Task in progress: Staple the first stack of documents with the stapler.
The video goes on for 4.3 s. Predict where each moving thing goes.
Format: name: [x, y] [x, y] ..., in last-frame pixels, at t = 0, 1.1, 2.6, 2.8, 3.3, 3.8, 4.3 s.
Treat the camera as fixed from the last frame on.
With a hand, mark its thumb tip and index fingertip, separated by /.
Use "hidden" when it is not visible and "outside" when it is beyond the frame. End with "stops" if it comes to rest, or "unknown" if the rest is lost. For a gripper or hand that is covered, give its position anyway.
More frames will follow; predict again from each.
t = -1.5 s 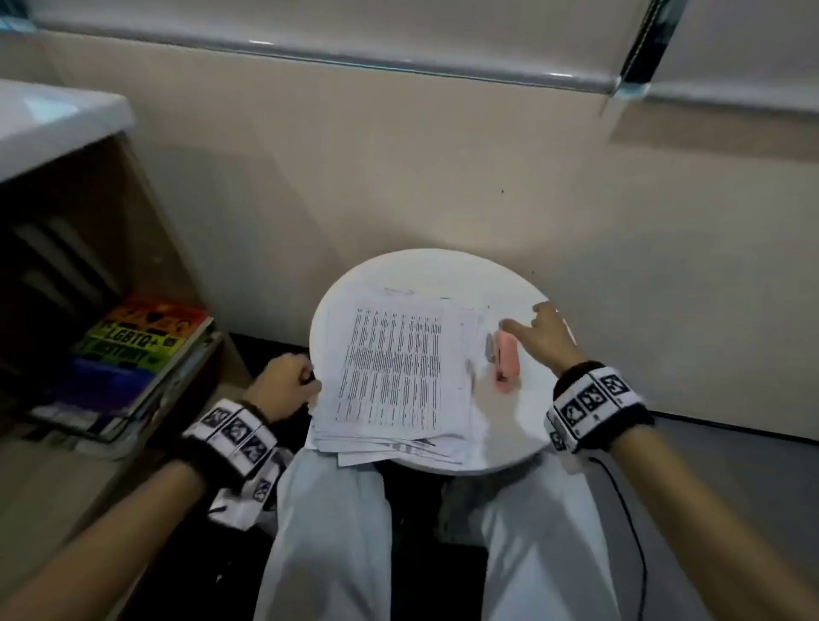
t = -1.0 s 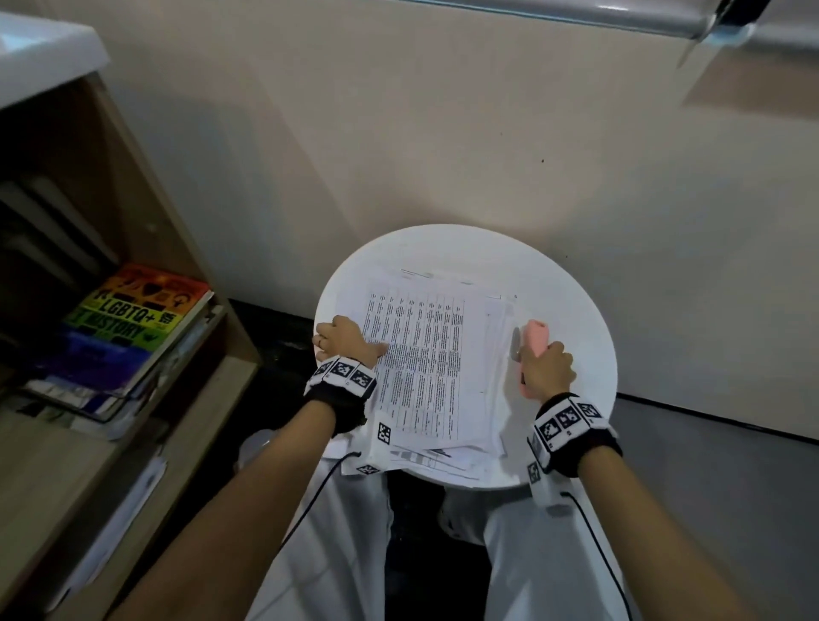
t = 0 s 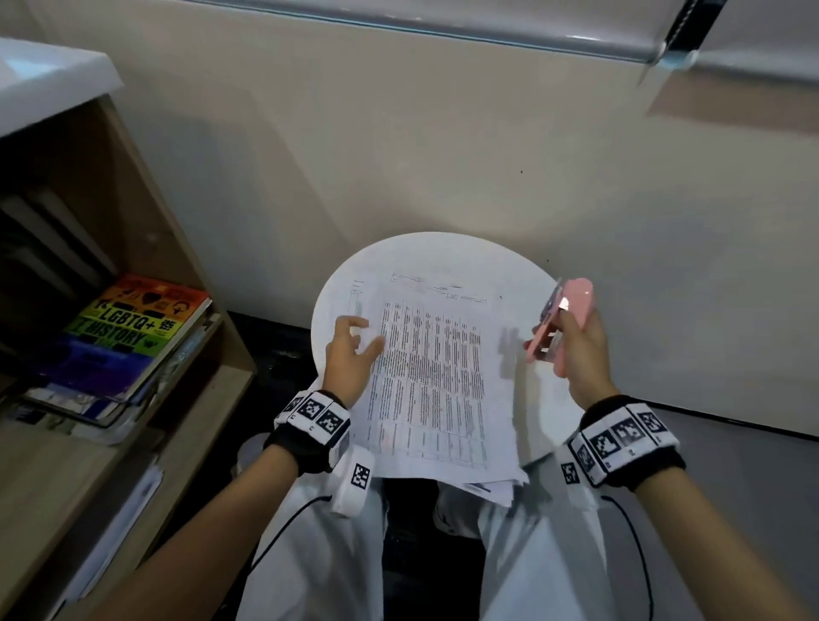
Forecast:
pink stapler: [564, 320] [403, 351] [402, 341] [396, 339] [453, 343] [487, 350] [489, 348]
document stack with dense text: [433, 384] [443, 427] [442, 429] [442, 429] [437, 427] [449, 431] [441, 431]
left hand: [381, 336]/[370, 328] [399, 408]/[382, 348] [397, 409]/[386, 351] [397, 410]/[384, 352] [407, 386]/[384, 352] [460, 397]/[455, 344] [460, 397]/[465, 346]
right hand: [558, 313]/[559, 306] [399, 354]/[412, 335] [398, 339]/[418, 329] [398, 348]/[406, 326] [442, 341]/[464, 335] [481, 355]/[500, 347] [482, 352]/[502, 343]

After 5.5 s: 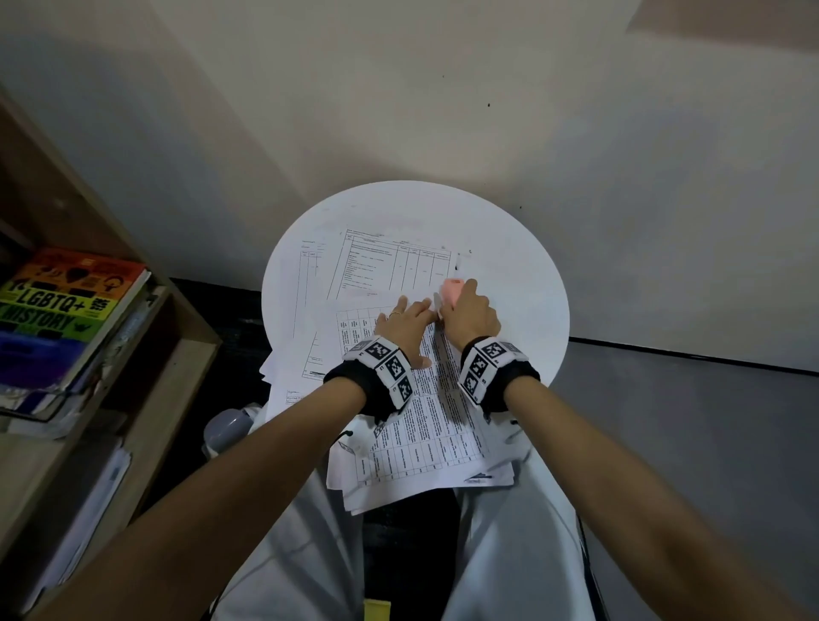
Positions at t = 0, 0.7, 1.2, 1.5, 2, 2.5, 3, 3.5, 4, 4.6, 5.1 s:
pink stapler: [452, 300] [450, 292] [434, 295] [404, 313] [410, 337] [410, 337] [443, 352] [454, 355] [398, 316] [418, 309] [430, 297]
document stack with dense text: [409, 403] [415, 399] [407, 395] [407, 395] [407, 395] [407, 395] [407, 395] [408, 391] [414, 412] [419, 410] [426, 397]
left hand: [428, 364]/[435, 312] [430, 359]/[435, 309] [410, 299]/[407, 294] [348, 298]/[353, 297] [202, 432]/[205, 433] [210, 425]/[216, 422] [337, 348]/[314, 331] [366, 346]/[358, 331] [383, 354]/[371, 338] [359, 325]/[372, 331] [374, 329]/[373, 336]
right hand: [444, 297]/[467, 291] [440, 296]/[460, 282] [427, 307]/[446, 293] [395, 325]/[415, 310] [394, 328]/[407, 322] [393, 327]/[407, 323] [423, 345]/[432, 356] [436, 350]/[441, 356] [389, 343]/[388, 315] [408, 336]/[409, 312] [420, 318]/[431, 295]

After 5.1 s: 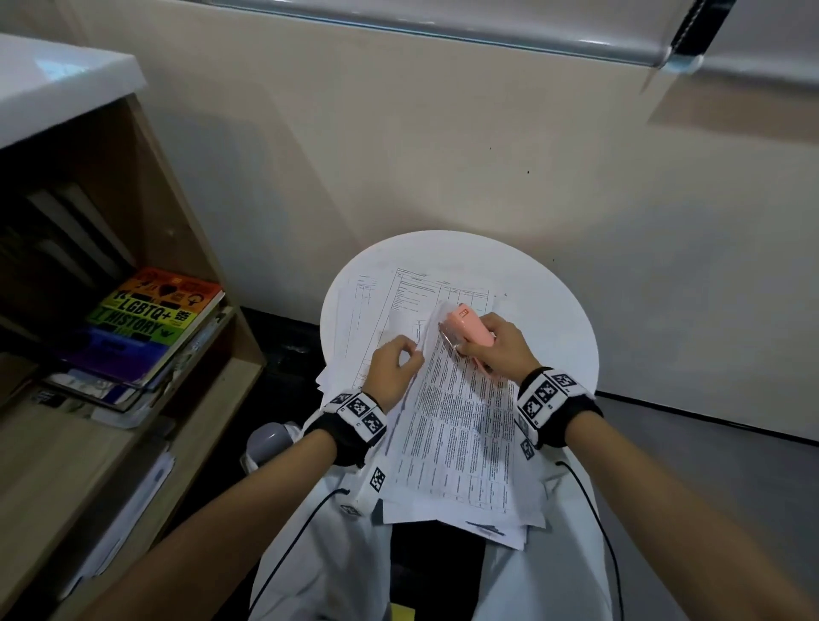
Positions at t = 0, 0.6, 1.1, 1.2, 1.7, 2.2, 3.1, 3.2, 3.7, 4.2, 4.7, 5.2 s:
pink stapler: [470, 329] [450, 314] [423, 321] [427, 308] [501, 303] [500, 300] [512, 282] [507, 294] [568, 219] [422, 186] [437, 188] [550, 359]
document stack with dense text: [461, 420] [452, 414] [461, 408] [454, 398] [422, 315] [430, 287] [439, 280] [442, 283] [439, 316] [463, 379] [458, 382] [472, 349]
left hand: [419, 352]/[417, 358] [407, 345]/[407, 354] [422, 342]/[421, 320] [414, 326]/[415, 310] [379, 247]/[336, 204] [384, 258]/[366, 236] [366, 244]/[368, 244] [376, 258]/[375, 252] [365, 260]/[378, 259] [390, 294]/[411, 297] [389, 294]/[408, 300] [403, 287]/[421, 290]
right hand: [459, 347]/[470, 328] [439, 333]/[442, 315] [420, 335]/[417, 313] [419, 321]/[422, 300] [477, 317]/[483, 297] [477, 312]/[481, 293] [487, 279]/[493, 269] [484, 289]/[490, 278] [555, 186]/[557, 186] [404, 144]/[402, 168] [418, 157]/[419, 173] [537, 332]/[531, 354]

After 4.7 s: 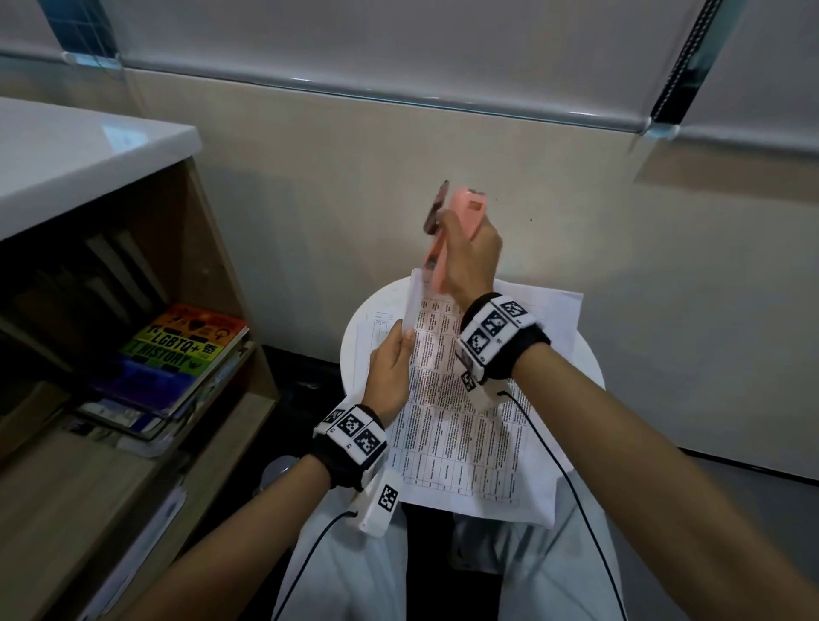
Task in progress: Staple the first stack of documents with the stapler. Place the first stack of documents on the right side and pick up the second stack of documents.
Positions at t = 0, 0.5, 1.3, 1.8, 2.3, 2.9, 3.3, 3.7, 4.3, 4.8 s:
pink stapler: [454, 236] [559, 388] [594, 377] [542, 386] [557, 399] [571, 370] [446, 378] [443, 380] [437, 386] [433, 379]
document stack with dense text: [476, 403] [485, 377] [542, 379] [516, 366] [529, 366] stops
document stack with table form: hidden hidden [427, 377] [414, 370] [421, 337] [469, 445] [463, 453] stops
loose pile of remaining papers: hidden hidden [362, 346] [350, 335] [336, 299] [373, 357] stops
left hand: [411, 327]/[427, 332] [421, 322]/[437, 325] [399, 387]/[353, 356] [374, 371]/[365, 365] [380, 349]/[374, 334] [424, 441]/[412, 410] [415, 406]/[408, 374] [415, 415]/[415, 368] stops
right hand: [438, 210]/[439, 223] [545, 363]/[540, 385] [576, 354]/[580, 373] [523, 364]/[538, 374] [547, 380]/[545, 391] [558, 344]/[558, 351] [432, 373]/[440, 377] [426, 367]/[443, 362] [429, 383]/[439, 372] [427, 380]/[442, 369]

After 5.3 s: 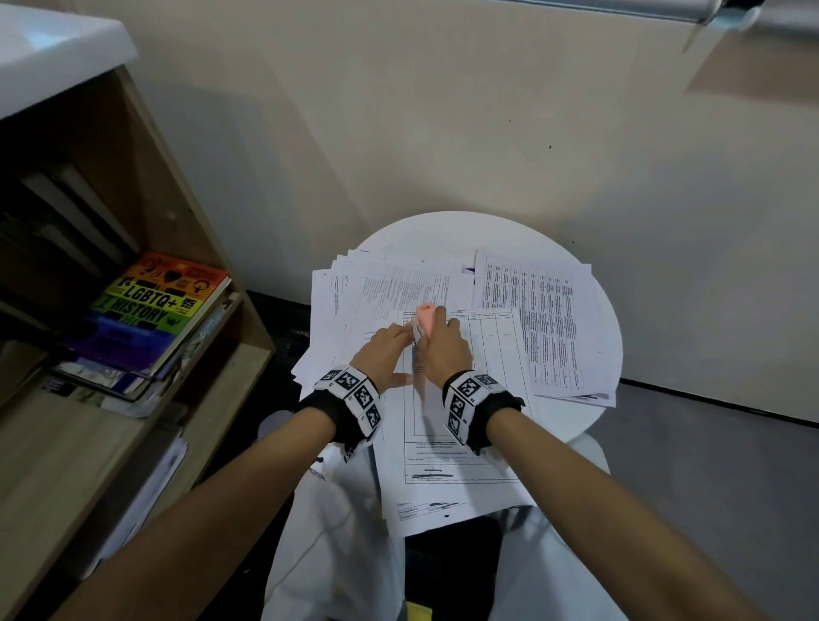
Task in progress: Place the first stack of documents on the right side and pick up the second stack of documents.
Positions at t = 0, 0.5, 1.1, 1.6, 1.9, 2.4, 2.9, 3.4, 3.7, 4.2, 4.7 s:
pink stapler: [426, 327] [417, 322] [510, 351] [491, 341] [488, 336] [483, 330] [486, 329] [475, 324] [475, 323] [477, 318] [486, 318]
left hand: [413, 377]/[413, 332] [414, 377]/[412, 335] [458, 360]/[428, 320] [478, 377]/[467, 331] [478, 380]/[467, 336] [478, 382]/[469, 341] [480, 383]/[472, 340] [479, 380]/[470, 337] [480, 379]/[470, 337] [480, 380]/[472, 339] [462, 316]/[456, 310]
right hand: [424, 335]/[437, 314] [431, 337]/[427, 301] [501, 349]/[511, 340] [484, 342]/[495, 332] [482, 339]/[498, 330] [481, 341]/[495, 319] [480, 329]/[497, 324] [482, 341]/[481, 302] [477, 335]/[482, 305] [478, 332]/[483, 307] [478, 328]/[488, 300]

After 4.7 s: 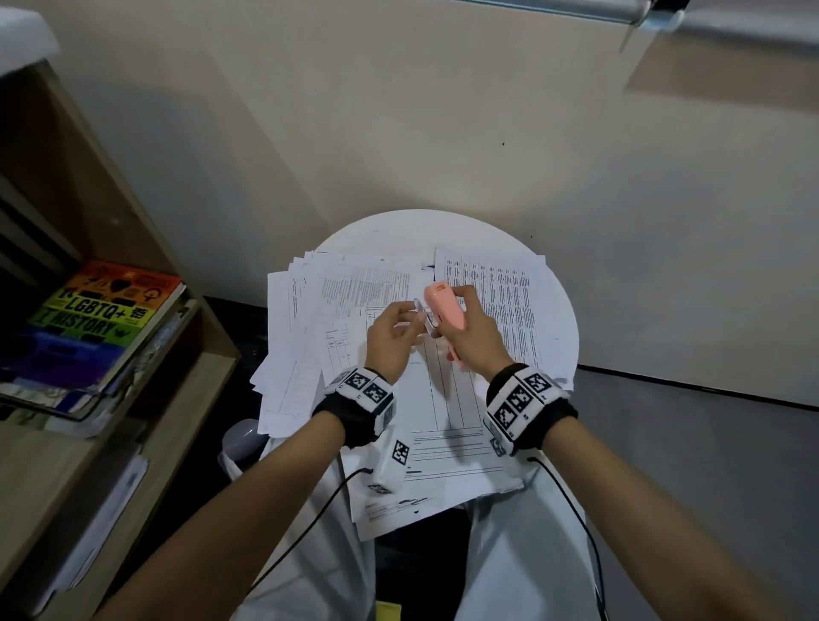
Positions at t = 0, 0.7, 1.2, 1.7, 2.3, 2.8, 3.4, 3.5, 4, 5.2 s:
pink stapler: [445, 314] [417, 360] [423, 360] [424, 362] [480, 379] [480, 375] [470, 382] [471, 382] [487, 373] [492, 247]
document stack with table form: [435, 416] [435, 416] [435, 416] [435, 416] [431, 405] [421, 409] [418, 416] [418, 416] [413, 389] [415, 268]
left hand: [422, 313]/[416, 308] [208, 386]/[226, 386] [230, 438]/[234, 441] [234, 393]/[218, 391] [383, 388]/[345, 366] [368, 365]/[360, 375] [351, 388]/[350, 367] [361, 383]/[356, 367] [364, 334]/[358, 318] [326, 197]/[304, 181]
right hand: [437, 324]/[446, 296] [402, 356]/[413, 335] [412, 358]/[416, 336] [414, 358]/[421, 338] [463, 383]/[479, 391] [467, 379]/[473, 381] [457, 387]/[470, 376] [460, 385]/[469, 374] [476, 375]/[475, 358] [476, 255]/[470, 242]

